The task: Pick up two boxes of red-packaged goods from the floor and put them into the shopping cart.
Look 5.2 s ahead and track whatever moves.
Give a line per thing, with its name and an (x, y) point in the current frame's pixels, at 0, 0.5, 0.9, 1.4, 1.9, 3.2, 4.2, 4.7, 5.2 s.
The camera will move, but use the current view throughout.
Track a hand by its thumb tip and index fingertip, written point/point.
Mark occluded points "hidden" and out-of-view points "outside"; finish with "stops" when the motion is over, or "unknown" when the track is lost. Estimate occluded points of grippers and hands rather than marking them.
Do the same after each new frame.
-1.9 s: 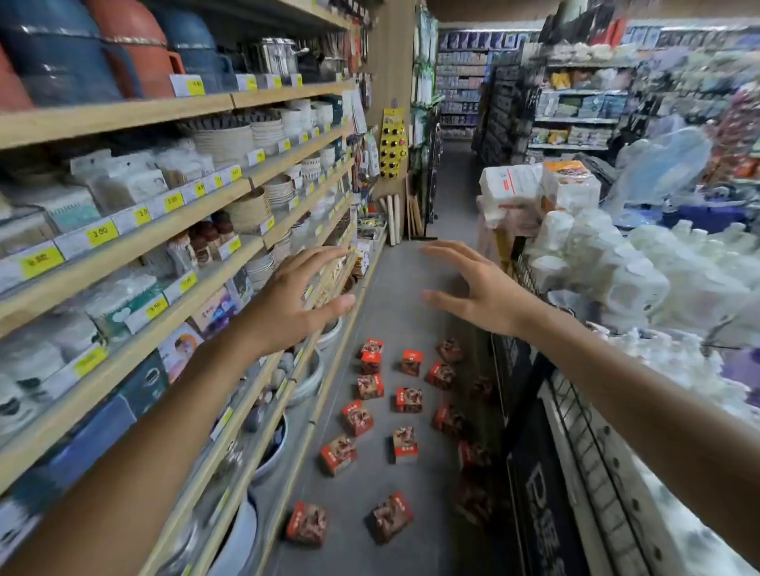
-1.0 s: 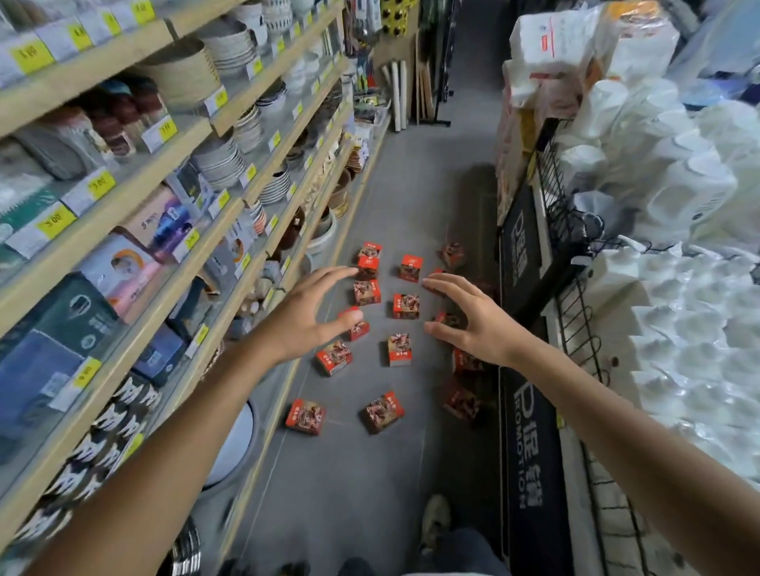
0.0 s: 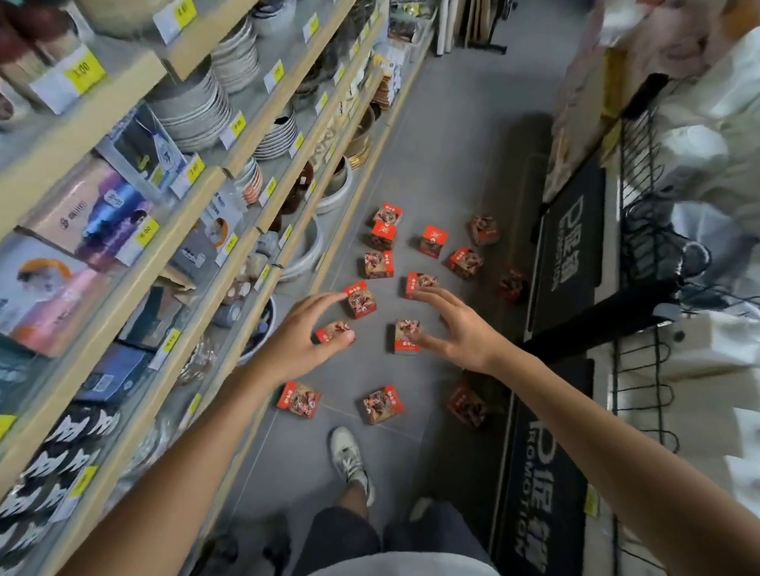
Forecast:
red snack box: (382, 404) (382, 404) (382, 404) (382, 401) (379, 404) (340, 373) (339, 281) (321, 181) (244, 177)
red snack box: (299, 399) (299, 399) (299, 399) (299, 399) (299, 399) (297, 399) (282, 308) (227, 223) (127, 252)
left hand: (352, 331)/(348, 293) (348, 336)/(344, 323) (361, 376)/(355, 367) (360, 395)/(356, 384) (358, 397)/(354, 388) (303, 388)/(289, 399) (293, 305)/(264, 292) (245, 230)/(196, 196) (159, 257)/(51, 229)
right hand: (407, 333)/(410, 292) (392, 335)/(396, 310) (394, 377)/(394, 358) (383, 400)/(384, 383) (381, 412)/(383, 390) (343, 381)/(342, 358) (342, 294)/(344, 260) (328, 208)/(334, 149) (267, 211)/(243, 132)

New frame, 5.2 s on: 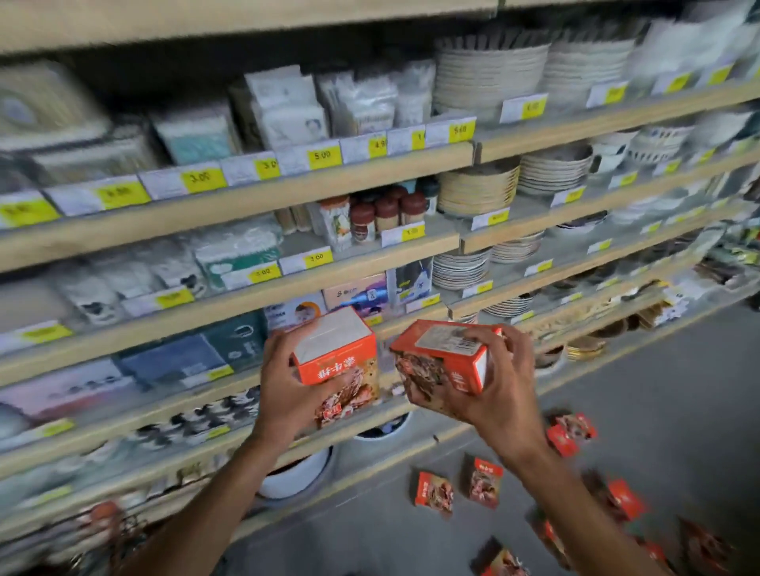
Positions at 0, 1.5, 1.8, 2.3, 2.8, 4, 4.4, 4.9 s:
red snack box: (442, 362) outside outside outside outside outside stops
red snack box: (337, 363) outside outside outside outside outside outside outside
left hand: (350, 377)/(317, 325) outside outside outside outside outside outside outside
right hand: (441, 391)/(465, 333) outside outside outside outside outside outside outside

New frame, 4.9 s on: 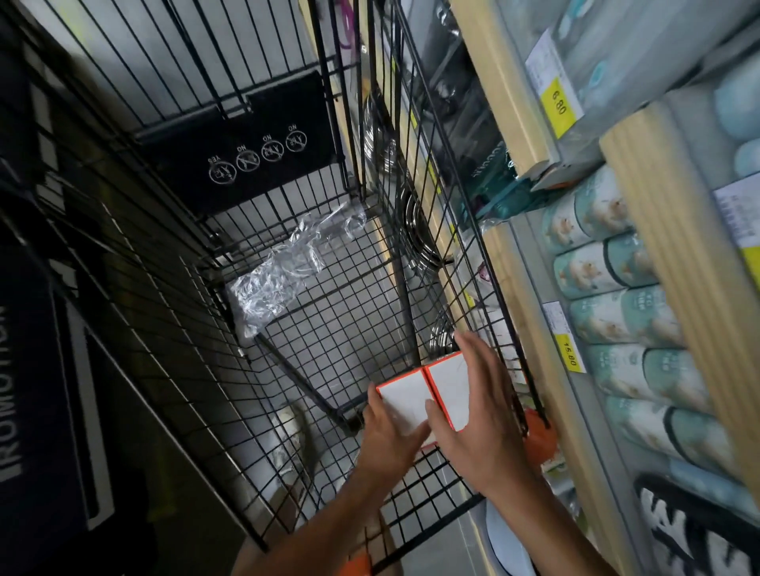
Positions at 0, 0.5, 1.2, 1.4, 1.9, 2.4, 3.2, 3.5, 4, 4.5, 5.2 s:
left hand: (438, 419)/(372, 377) (317, 364)/(321, 215) unknown
right hand: (432, 400)/(461, 332) (402, 379)/(469, 238) unknown

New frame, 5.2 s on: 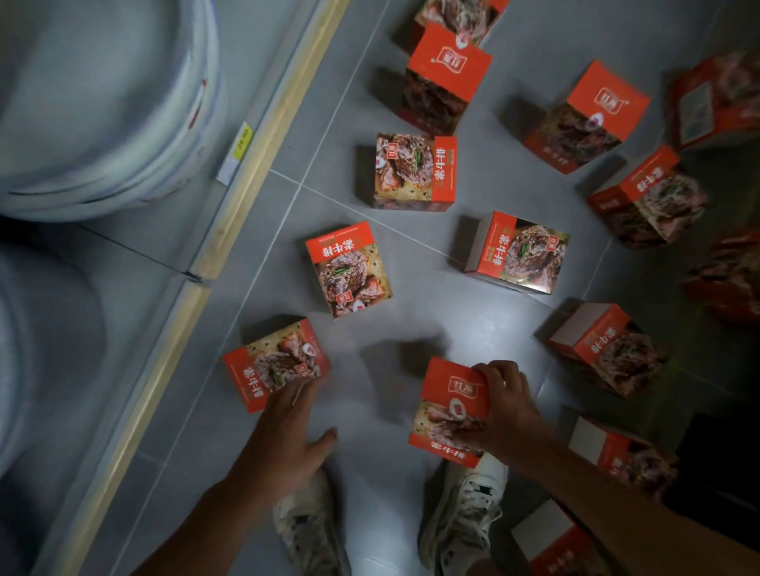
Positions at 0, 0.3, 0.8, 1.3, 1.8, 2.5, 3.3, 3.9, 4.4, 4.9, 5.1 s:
red snack box: (452, 411) (423, 376) (406, 352) (424, 391) hidden hidden hidden hidden hidden hidden hidden
red snack box: (275, 363) (280, 358) (279, 371) (304, 387) hidden hidden hidden hidden hidden hidden hidden
left hand: (336, 431)/(321, 379) (310, 397)/(282, 339) (309, 380)/(306, 326) (307, 441)/(281, 354) unknown
right hand: (450, 437)/(472, 369) (421, 411)/(450, 341) (403, 382)/(428, 322) (420, 435)/(453, 346) unknown

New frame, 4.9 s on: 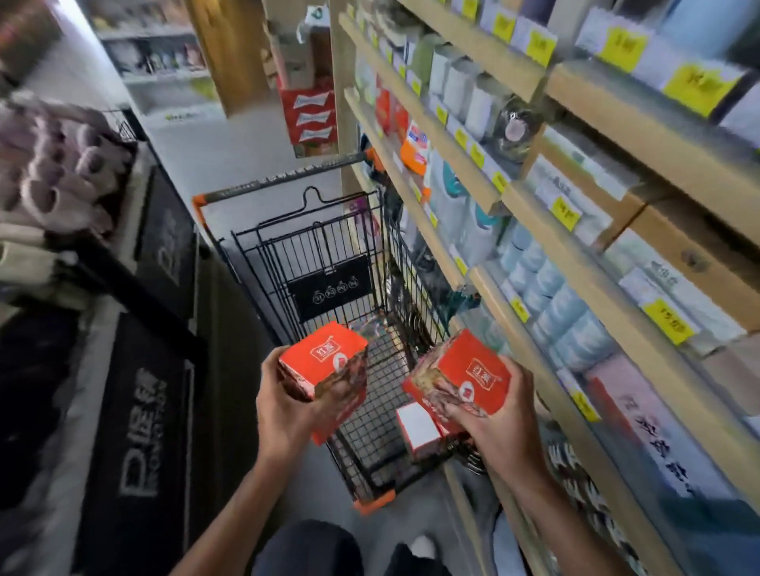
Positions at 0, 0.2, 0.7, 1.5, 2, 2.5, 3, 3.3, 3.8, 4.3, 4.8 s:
red snack box: (460, 379) (448, 367) (426, 357) (426, 365) (426, 370) (419, 365) (413, 369) (418, 380) stops
red snack box: (324, 374) (331, 358) (341, 357) (374, 414) (392, 434) stops
left hand: (350, 390)/(295, 349) (350, 372)/(305, 345) (357, 371)/(325, 354) (399, 425)/(361, 419) (414, 447)/(372, 427) (396, 429)/(360, 410) (373, 378)/(354, 359) (377, 384)/(359, 363) (375, 371)/(363, 354) (354, 309)/(351, 278) (382, 281)/(402, 237)
right hand: (446, 412)/(497, 358) (439, 396)/(481, 344) (415, 377)/(450, 339) (415, 381)/(446, 351) (417, 386)/(445, 355) (412, 380)/(439, 350) (403, 376)/(429, 356) (412, 394)/(426, 361) (408, 397)/(430, 364) (393, 319)/(405, 296) (435, 297)/(459, 258)

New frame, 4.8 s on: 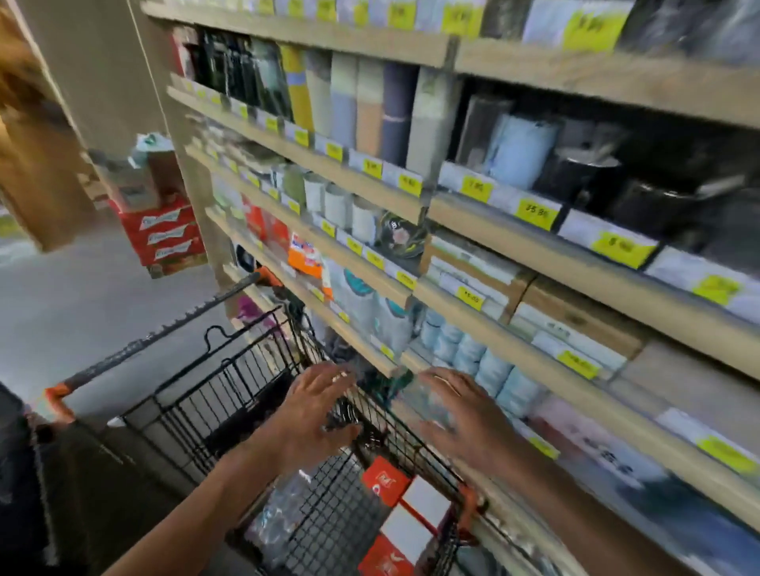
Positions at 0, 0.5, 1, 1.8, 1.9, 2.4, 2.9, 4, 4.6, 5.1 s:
left hand: (361, 423)/(362, 367) (603, 572)/(613, 498) outside unknown
right hand: (416, 419)/(419, 368) outside/(727, 572) unknown

